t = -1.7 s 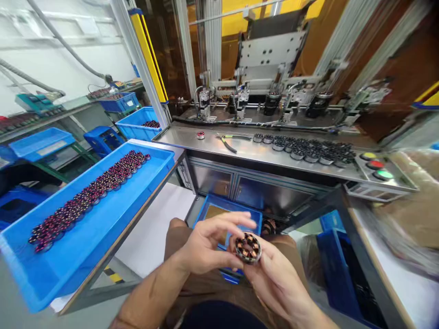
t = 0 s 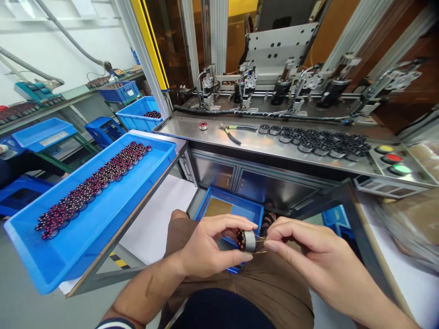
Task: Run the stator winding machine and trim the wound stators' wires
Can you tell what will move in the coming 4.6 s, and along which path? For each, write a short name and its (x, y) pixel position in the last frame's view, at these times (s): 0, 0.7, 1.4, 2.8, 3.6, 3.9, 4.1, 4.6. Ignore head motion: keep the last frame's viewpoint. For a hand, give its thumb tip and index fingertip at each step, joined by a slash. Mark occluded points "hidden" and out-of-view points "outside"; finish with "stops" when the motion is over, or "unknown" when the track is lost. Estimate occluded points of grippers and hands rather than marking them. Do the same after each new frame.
copper-wound stator: (246, 240) (245, 240) (242, 240) (189, 201) (226, 215) (229, 223) stops
green-handled wire cutters: (230, 134) (230, 134) (230, 134) (227, 133) (255, 258) (249, 260) (252, 259) (254, 261)
left hand: (253, 263)/(256, 231) (252, 261)/(253, 229) (251, 260)/(252, 229) (195, 212)/(191, 190) (233, 230)/(231, 205) (235, 239)/(234, 212) (240, 240)/(238, 214) (233, 238)/(234, 216)
right hand: (267, 240)/(273, 253) (290, 240)/(295, 250) (258, 249)/(254, 240) (230, 140)/(232, 134) (249, 280)/(246, 250) (250, 276)/(245, 243) (251, 276)/(247, 243) (256, 269)/(247, 241)

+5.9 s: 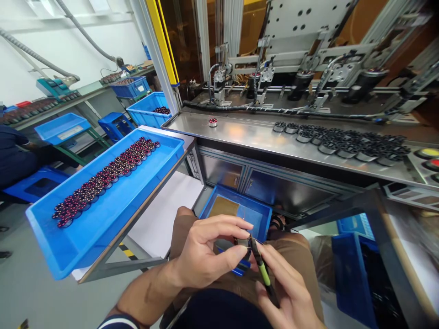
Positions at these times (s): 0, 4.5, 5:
copper-wound stator: (242, 243) (118, 180) hidden
left hand: (244, 251)/(253, 239) (122, 175)/(120, 174) (137, 176)/(134, 172)

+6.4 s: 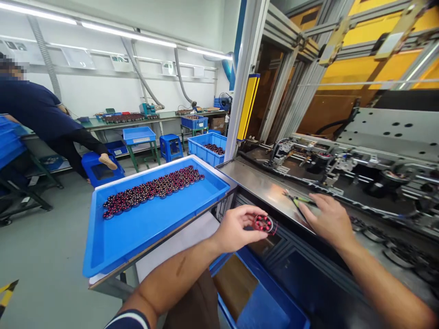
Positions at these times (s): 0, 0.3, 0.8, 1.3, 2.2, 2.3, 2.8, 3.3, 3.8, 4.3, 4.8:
red-wound stator: (263, 223) (271, 308) outside outside outside outside outside outside outside outside outside
left hand: (271, 240)/(265, 215) outside/(283, 304) outside outside outside outside outside outside outside outside outside
right hand: (300, 203)/(304, 200) (310, 321)/(293, 315) outside outside outside outside outside outside outside outside outside

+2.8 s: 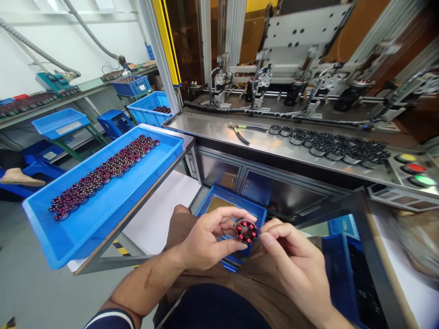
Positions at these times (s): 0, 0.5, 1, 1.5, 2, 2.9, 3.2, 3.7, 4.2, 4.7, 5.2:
red-wound stator: (246, 231) (242, 232) (241, 235) (242, 237) (238, 232) (242, 240) (242, 240) (248, 243) (254, 247) (257, 245) (255, 237)
left hand: (249, 251)/(249, 217) (253, 250)/(249, 220) (250, 246)/(248, 223) (247, 246)/(249, 224) (246, 248)/(244, 220) (242, 260)/(245, 229) (242, 254)/(245, 226) (251, 270)/(254, 238) (263, 277)/(261, 249) (266, 275)/(259, 234) (267, 273)/(259, 228)
right hand: (266, 235)/(267, 248) (260, 238)/(261, 250) (262, 231)/(259, 242) (258, 223)/(257, 232) (256, 240)/(256, 246) (258, 249)/(256, 241) (258, 255)/(256, 256) (258, 266)/(256, 243) (259, 275)/(256, 268) (278, 256)/(273, 262) (269, 242)/(266, 246)

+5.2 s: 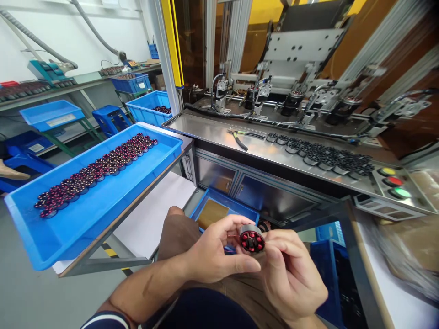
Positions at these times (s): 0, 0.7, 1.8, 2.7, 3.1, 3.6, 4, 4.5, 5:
red-wound stator: (251, 240) (249, 240) (256, 244) (253, 250) (240, 227) (243, 223) (242, 233) (244, 227) (241, 218)
left hand: (265, 276)/(257, 232) (239, 257)/(229, 232) (250, 244)/(252, 237) (239, 228)/(264, 275) (235, 251)/(234, 215) (236, 229)/(256, 225) (232, 209)/(261, 243) (251, 254)/(243, 218) (242, 236)/(232, 216)
right hand: (267, 246)/(264, 250) (265, 240)/(262, 248) (269, 258)/(271, 252) unknown

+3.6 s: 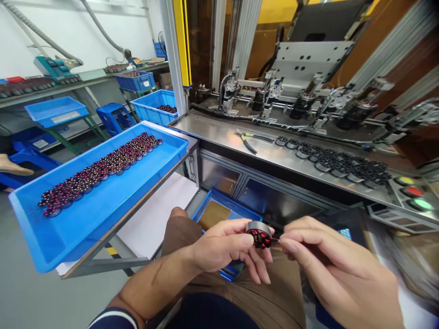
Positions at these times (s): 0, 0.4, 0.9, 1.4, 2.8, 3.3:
red-wound stator: (259, 235) (259, 246) (260, 239) (255, 228) (255, 238) (256, 243)
left hand: (252, 241)/(272, 237) (248, 219)/(278, 257) (270, 270)/(259, 228) (259, 249)/(246, 225) (263, 263)/(263, 227) (259, 255)/(271, 235)
right hand: (287, 242)/(285, 252) (286, 249)/(287, 261) (288, 237)/(288, 249) (257, 247)/(254, 265) (277, 245)/(277, 253) (276, 263)/(273, 262)

